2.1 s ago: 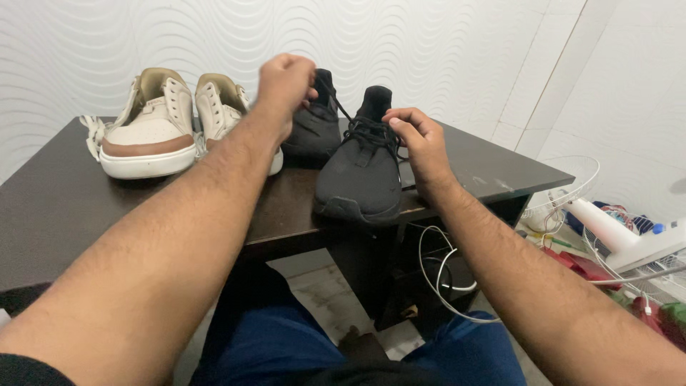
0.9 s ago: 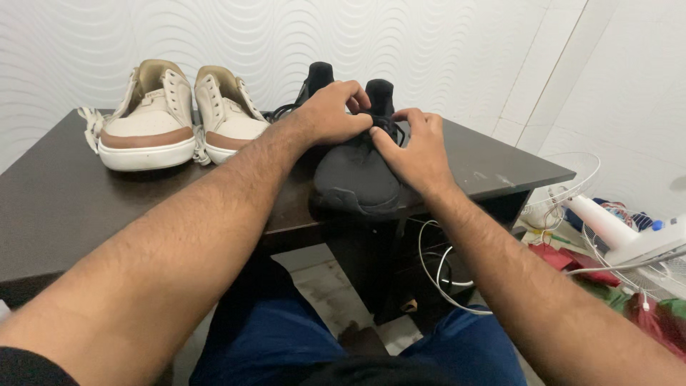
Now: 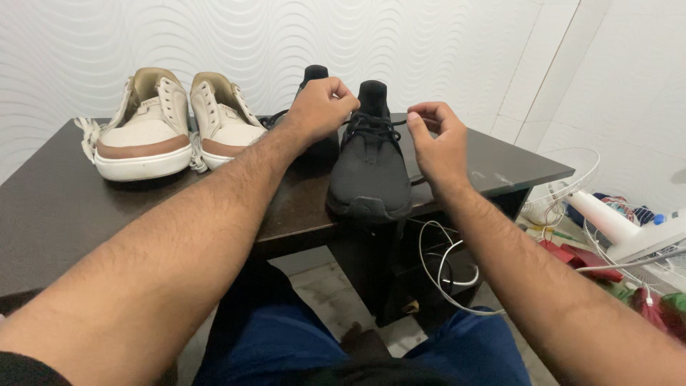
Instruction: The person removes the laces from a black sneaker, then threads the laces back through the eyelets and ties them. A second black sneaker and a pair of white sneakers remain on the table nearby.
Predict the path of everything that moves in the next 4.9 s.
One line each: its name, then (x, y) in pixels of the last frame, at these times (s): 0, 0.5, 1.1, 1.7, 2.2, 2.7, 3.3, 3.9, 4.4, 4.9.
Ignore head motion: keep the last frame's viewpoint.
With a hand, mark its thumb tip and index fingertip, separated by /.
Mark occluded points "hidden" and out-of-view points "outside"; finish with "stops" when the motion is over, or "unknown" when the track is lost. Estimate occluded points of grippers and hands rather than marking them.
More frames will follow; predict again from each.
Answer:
left hand: (352, 107)/(347, 108) (356, 120)/(357, 123) (350, 105)/(350, 113) (362, 120)/(357, 110) (360, 119)/(365, 111) (325, 91)/(326, 92) (354, 111)/(350, 104) (359, 117)/(353, 109) stops
right hand: (411, 113)/(411, 109) (405, 97)/(401, 93) (389, 113)/(377, 117) (370, 111)/(369, 116) (403, 113)/(397, 105) (404, 123)/(400, 118) (377, 116)/(373, 116) (377, 119)/(367, 118) (391, 105)/(383, 108) (374, 115)/(375, 117)

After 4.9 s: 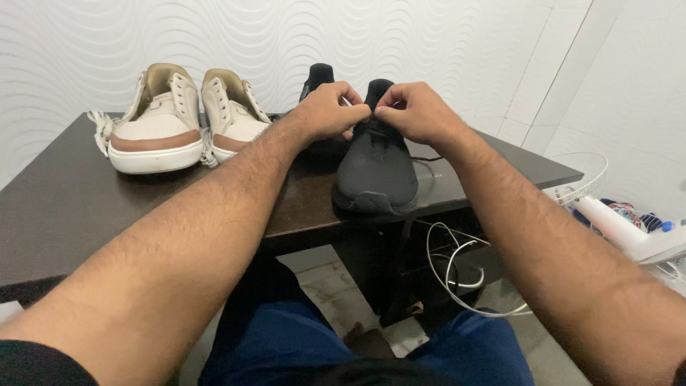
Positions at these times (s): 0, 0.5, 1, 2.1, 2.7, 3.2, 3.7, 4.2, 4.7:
black shoelace: (379, 125) (396, 126) (397, 126) (392, 127) stops
left hand: (364, 115)/(357, 110) (363, 114)/(356, 107) (367, 117)/(364, 108) (345, 87)/(340, 92) (370, 121)/(360, 116) (365, 119)/(358, 114) (365, 117)/(359, 113) stops
right hand: (381, 114)/(382, 116) (424, 70)/(417, 73) (435, 77)/(443, 71) (446, 99)/(444, 102) (417, 119)/(416, 124) (415, 112)/(414, 121) (449, 106)/(489, 97) (426, 110)/(430, 107) (405, 107)/(403, 98)

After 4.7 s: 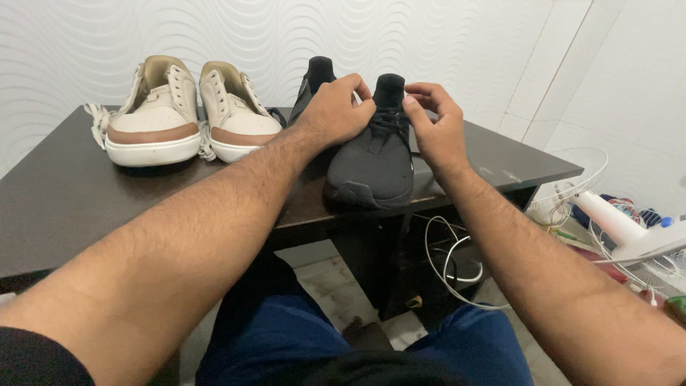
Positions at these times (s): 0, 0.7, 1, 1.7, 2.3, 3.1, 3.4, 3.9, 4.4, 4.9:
right hand: (409, 100)/(407, 90) (387, 101)/(397, 110) (487, 68)/(478, 76) (395, 111)/(398, 113) (395, 105)/(395, 105) (383, 105)/(390, 114) (383, 102)/(393, 114) (382, 110)/(396, 121) stops

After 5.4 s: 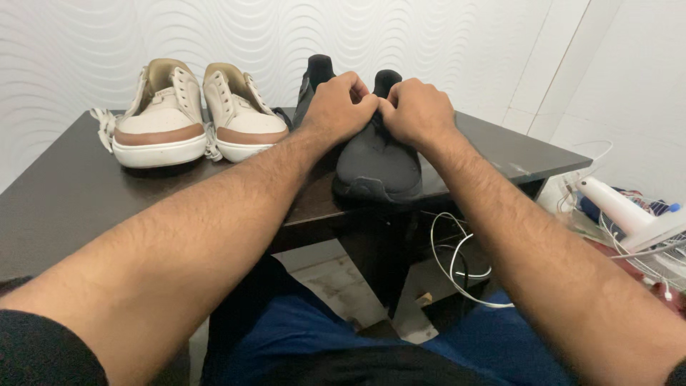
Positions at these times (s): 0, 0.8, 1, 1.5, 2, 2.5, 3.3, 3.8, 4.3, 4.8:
black shoelace: (381, 119) (380, 121) (394, 120) (404, 119) (403, 120) (403, 121) (403, 120) (401, 118) (400, 115) (399, 123)
right hand: (378, 106)/(392, 112) (378, 100)/(391, 107) (396, 93)/(404, 106) (405, 86)/(410, 104) (404, 88)/(411, 107) (401, 93)/(409, 111) (402, 90)/(409, 106) (400, 92)/(409, 108) (402, 86)/(409, 104) (398, 96)/(412, 111)

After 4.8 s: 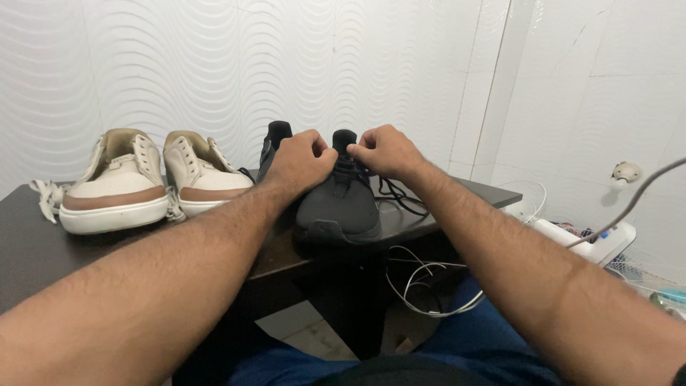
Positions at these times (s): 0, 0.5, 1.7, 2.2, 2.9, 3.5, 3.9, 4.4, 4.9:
black sneaker: (339, 198) (335, 194) (312, 191) (321, 184) (328, 184) stops
black shoelace: (355, 174) (354, 168) (336, 167) (342, 163) (346, 157) stops
left hand: (331, 152)/(323, 154) (331, 152)/(323, 155) (314, 140)/(310, 139) (322, 148)/(325, 148) (317, 131)/(313, 131) (313, 128)/(312, 130) (330, 128)/(324, 145) (342, 147)/(329, 150) (337, 140)/(326, 144)
right hand: (351, 150)/(365, 163) (351, 149)/(363, 160) (341, 165)/(336, 159) (350, 162)/(351, 164) (357, 155)/(357, 160) (356, 157)/(356, 163) (356, 159)/(356, 162) stops

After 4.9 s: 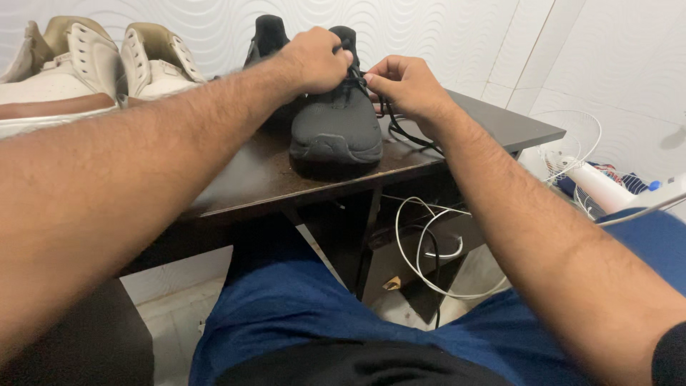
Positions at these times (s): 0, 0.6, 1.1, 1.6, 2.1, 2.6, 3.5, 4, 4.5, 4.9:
black sneaker: (338, 107) (335, 115) (346, 115) (348, 127) (352, 130) (355, 154) (347, 127) (348, 123) (345, 111) (345, 112)
black shoelace: (359, 81) (352, 84) (354, 87) (358, 94) (359, 92) (359, 108) (356, 89) (354, 84) (358, 80) (358, 78)
left hand: (350, 56)/(337, 62) (337, 65)/(332, 44) (341, 85)/(334, 80) (346, 90)/(334, 87) (346, 88)/(342, 77) (343, 104)/(341, 92) (342, 79)/(331, 63) (341, 78)/(335, 66) (343, 67)/(339, 67) (342, 66)/(341, 64)
right hand: (366, 78)/(365, 82) (362, 82)/(359, 77) (358, 84)/(357, 79) (360, 86)/(357, 82) (357, 81)/(356, 79) (360, 95)/(356, 93) (361, 79)/(352, 72) (357, 71)/(351, 69) (367, 71)/(361, 71) (366, 70)/(363, 69)

